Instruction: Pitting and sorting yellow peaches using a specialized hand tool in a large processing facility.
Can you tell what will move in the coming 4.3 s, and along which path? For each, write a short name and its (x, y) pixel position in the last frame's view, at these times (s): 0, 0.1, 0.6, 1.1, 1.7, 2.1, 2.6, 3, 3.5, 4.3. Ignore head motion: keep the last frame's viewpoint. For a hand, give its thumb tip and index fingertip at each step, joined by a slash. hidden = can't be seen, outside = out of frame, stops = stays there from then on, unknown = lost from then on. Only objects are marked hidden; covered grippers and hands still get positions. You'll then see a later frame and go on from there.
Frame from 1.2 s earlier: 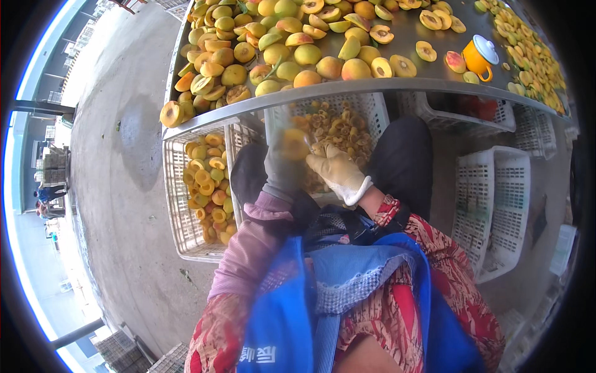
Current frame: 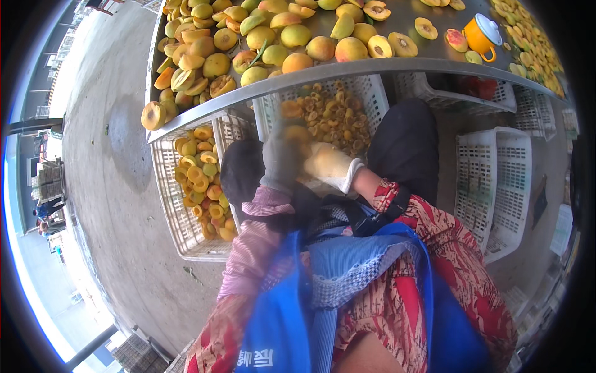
metal pitting tool: (309, 149) (300, 154) (303, 158) (315, 137) (300, 132) (289, 127) (292, 136) (294, 141) (294, 153) (330, 135)
yellow peach half: hidden hidden hidden hidden (237, 26) (261, 113) (280, 137) (286, 135) (289, 143) hidden
left hand: (282, 125)/(295, 125) (279, 125)/(292, 126) (282, 123)/(298, 128) (246, 122)/(249, 122) (249, 34)/(241, 22) (267, 112)/(263, 101) (274, 127)/(283, 118) (265, 122)/(280, 119) (282, 125)/(292, 125) (301, 107)/(307, 109)
right hand: (304, 166)/(306, 158) (301, 169)/(304, 169) (305, 174)/(315, 177) (322, 145)/(323, 153) (299, 147)/(298, 148) (292, 146)/(289, 144) (290, 154)/(300, 149) (289, 156)/(296, 152) (296, 169)/(299, 176) (336, 131)/(336, 160)

